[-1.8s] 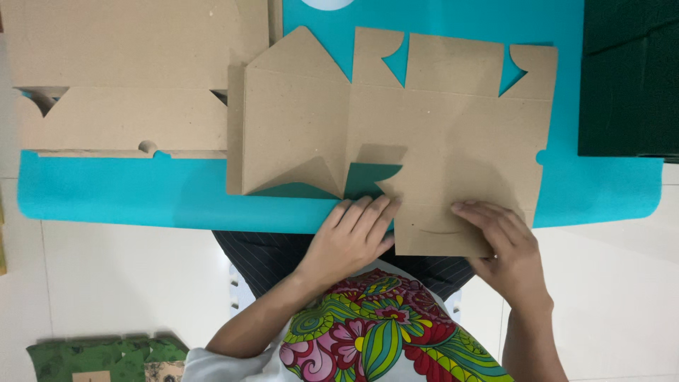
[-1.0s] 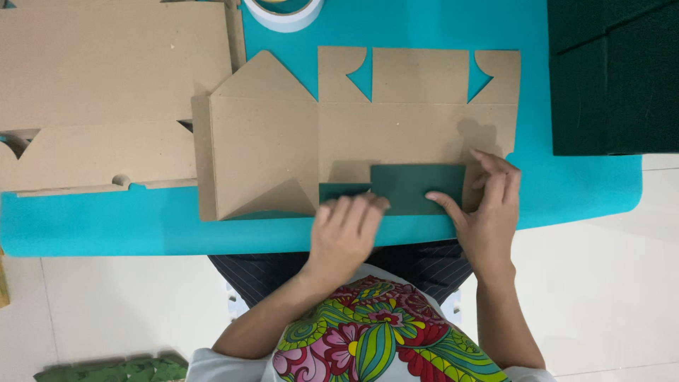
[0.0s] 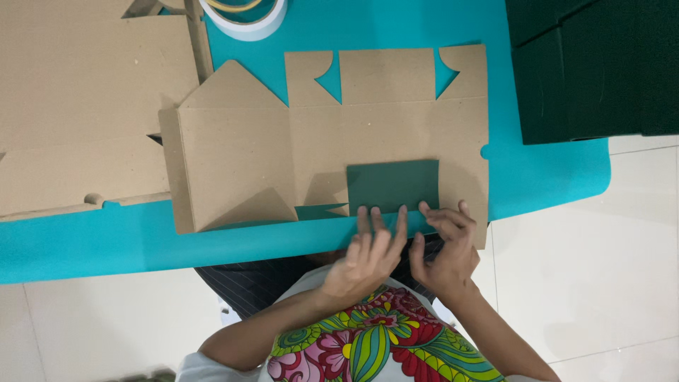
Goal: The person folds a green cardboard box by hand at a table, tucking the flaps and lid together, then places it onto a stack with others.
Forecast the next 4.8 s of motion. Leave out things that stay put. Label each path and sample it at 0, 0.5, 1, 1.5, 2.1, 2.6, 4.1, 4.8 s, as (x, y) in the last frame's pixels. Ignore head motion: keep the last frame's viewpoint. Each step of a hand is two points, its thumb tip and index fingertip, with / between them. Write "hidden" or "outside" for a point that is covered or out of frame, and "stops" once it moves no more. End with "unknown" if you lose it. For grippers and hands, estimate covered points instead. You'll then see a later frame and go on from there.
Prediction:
green and brown cardboard box: (342, 143) (330, 149) (331, 148) (328, 150) (365, 160) (421, 231) (369, 179) (391, 145)
left hand: (397, 240)/(403, 211) (422, 236)/(421, 207) (430, 240)/(446, 211) (427, 237)/(441, 204) (453, 255)/(454, 191) (414, 299)/(439, 305) (269, 236)/(275, 229) (286, 218)/(285, 218)
right hand: (417, 231)/(430, 223) (446, 243)/(444, 211) (455, 191)/(488, 176) (449, 202)/(500, 143) (513, 216)/(536, 188) (508, 238)/(540, 207) (324, 252)/(311, 238) (311, 220)/(306, 209)

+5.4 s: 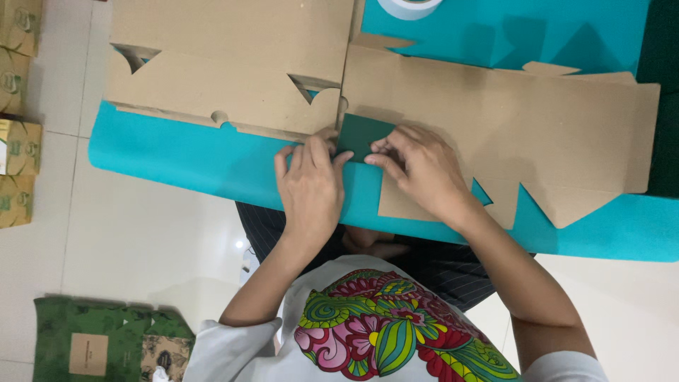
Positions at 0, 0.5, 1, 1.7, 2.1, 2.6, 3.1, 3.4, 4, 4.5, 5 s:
green and brown cardboard box: (483, 133) (477, 129) (490, 129) (493, 127) (496, 124) (491, 122) (494, 123) (496, 122) (487, 119) (486, 120) (479, 116)
left hand: (349, 154)/(329, 155) (350, 150)/(329, 151) (388, 193)/(374, 156) (416, 194)/(393, 173) (411, 159)/(387, 142) (404, 156)/(401, 145) (403, 189)/(416, 165) (438, 202)/(449, 173) (460, 173)/(465, 164) (462, 173)/(470, 166) (472, 198)/(481, 169)
right hand: (373, 153)/(378, 152) (369, 154)/(385, 95) (414, 158)/(410, 132) (450, 200)/(449, 172) (454, 161)/(491, 116) (448, 157)/(465, 120) (428, 199)/(426, 175) (445, 202)/(452, 167) (490, 245)/(512, 166) (501, 195)/(500, 177) (493, 158)/(523, 124)

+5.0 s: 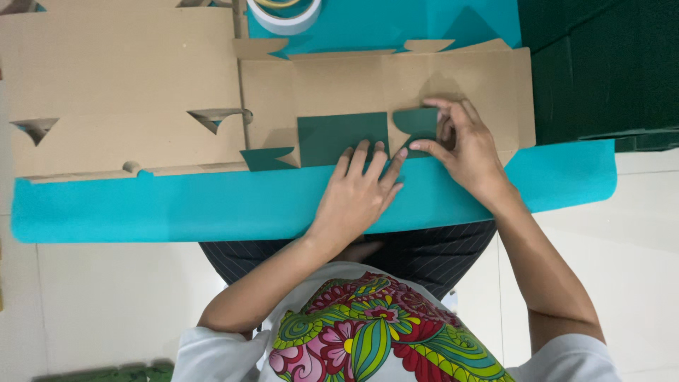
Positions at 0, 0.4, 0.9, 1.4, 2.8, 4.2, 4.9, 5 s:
green and brown cardboard box: (387, 106) (385, 107) (383, 104) (385, 106) (384, 106) (408, 109) stops
left hand: (401, 184)/(401, 155) (392, 182)/(399, 155) (436, 161)/(435, 143) (439, 167)/(444, 156) (443, 173)/(450, 152) (324, 185)/(330, 174) (312, 162)/(304, 167) (320, 162)/(312, 166)
right hand: (413, 141)/(431, 104) (431, 148)/(453, 86) (457, 208)/(465, 139) (482, 158)/(480, 151) (492, 167)/(499, 134) (382, 162)/(376, 159) (371, 146)/(360, 142) (369, 146)/(359, 145)

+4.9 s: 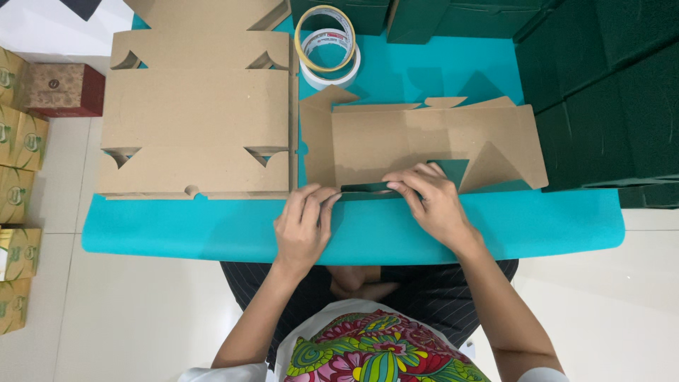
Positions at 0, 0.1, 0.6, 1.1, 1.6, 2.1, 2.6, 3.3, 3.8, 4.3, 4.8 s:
green and brown cardboard box: (422, 146) (423, 146) (423, 147) (423, 148) (424, 149) (427, 150) (429, 151) (430, 155) (439, 149) (431, 149) (397, 134)
left hand: (338, 191)/(332, 195) (345, 192)/(339, 194) (332, 190)/(330, 193) (336, 190)/(332, 193) (339, 195)/(340, 195) (350, 194)/(343, 198) (354, 191)/(346, 199) (358, 199)/(356, 198) (356, 198)/(355, 193) (358, 193)/(362, 192) (364, 195)/(369, 195)
right hand: (390, 180)/(381, 177) (389, 180)/(380, 179) (385, 184)/(376, 184) (383, 185)/(373, 186) (383, 193)/(373, 195) (380, 189)/(364, 189) (379, 189)/(367, 191) (455, 210)/(478, 181) (411, 206)/(414, 206) (407, 199)/(410, 198) (383, 201)/(400, 211)

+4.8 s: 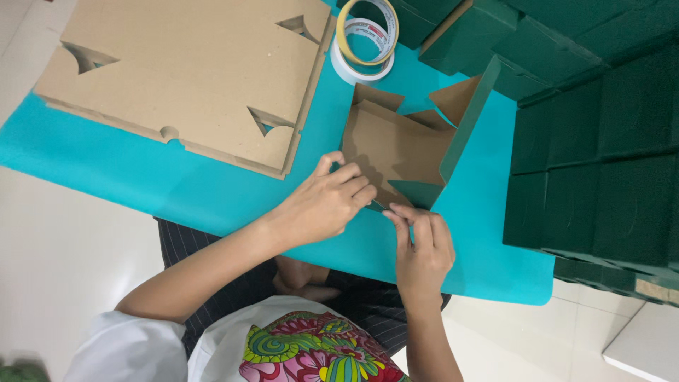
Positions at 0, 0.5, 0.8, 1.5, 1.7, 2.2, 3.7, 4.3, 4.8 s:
green and brown cardboard box: (416, 146) (409, 146) (413, 154) (419, 150) (426, 154) (424, 144) (430, 151) (434, 148) (437, 148)
left hand: (363, 195)/(366, 196) (361, 195)/(366, 197) (370, 197)/(369, 176) (364, 164)/(376, 159) (370, 184)/(381, 179) (372, 164)/(384, 154) (366, 174)/(374, 176) (365, 184)/(373, 185) (352, 192)/(363, 192)
right hand: (383, 205)/(399, 219) (393, 211)/(387, 202) (392, 210)/(402, 208) (450, 139)/(458, 150) (492, 187)/(494, 173) (402, 195)/(414, 198) (441, 203)/(441, 203) (407, 201)/(409, 202) (403, 204)/(398, 203)

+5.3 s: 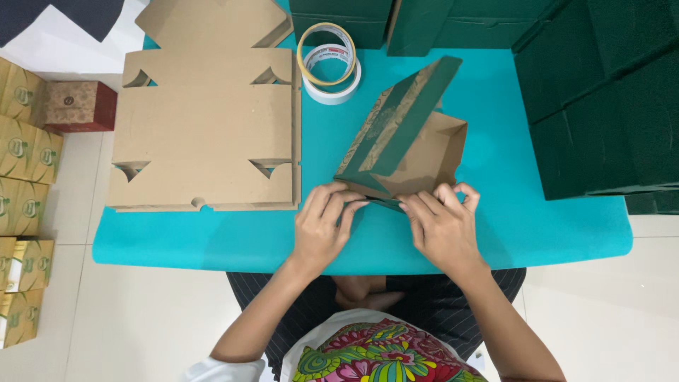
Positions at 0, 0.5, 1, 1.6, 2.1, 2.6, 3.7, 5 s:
green and brown cardboard box: (403, 143) (405, 140) (413, 139) (414, 135) (417, 147) (413, 160) (406, 163) (401, 160)
left hand: (365, 199)/(361, 198) (372, 198)/(363, 201) (372, 204)/(374, 205) (377, 202)/(379, 202) (371, 228)/(362, 214) (360, 201)/(348, 163) (340, 183)/(362, 148) (364, 205)/(361, 161)
right hand: (405, 202)/(405, 207) (402, 206)/(400, 211) (402, 207)/(402, 206) (403, 204)/(410, 213) (458, 202)/(434, 206) (459, 174)/(451, 155) (473, 178)/(460, 158) (444, 196)/(435, 166)

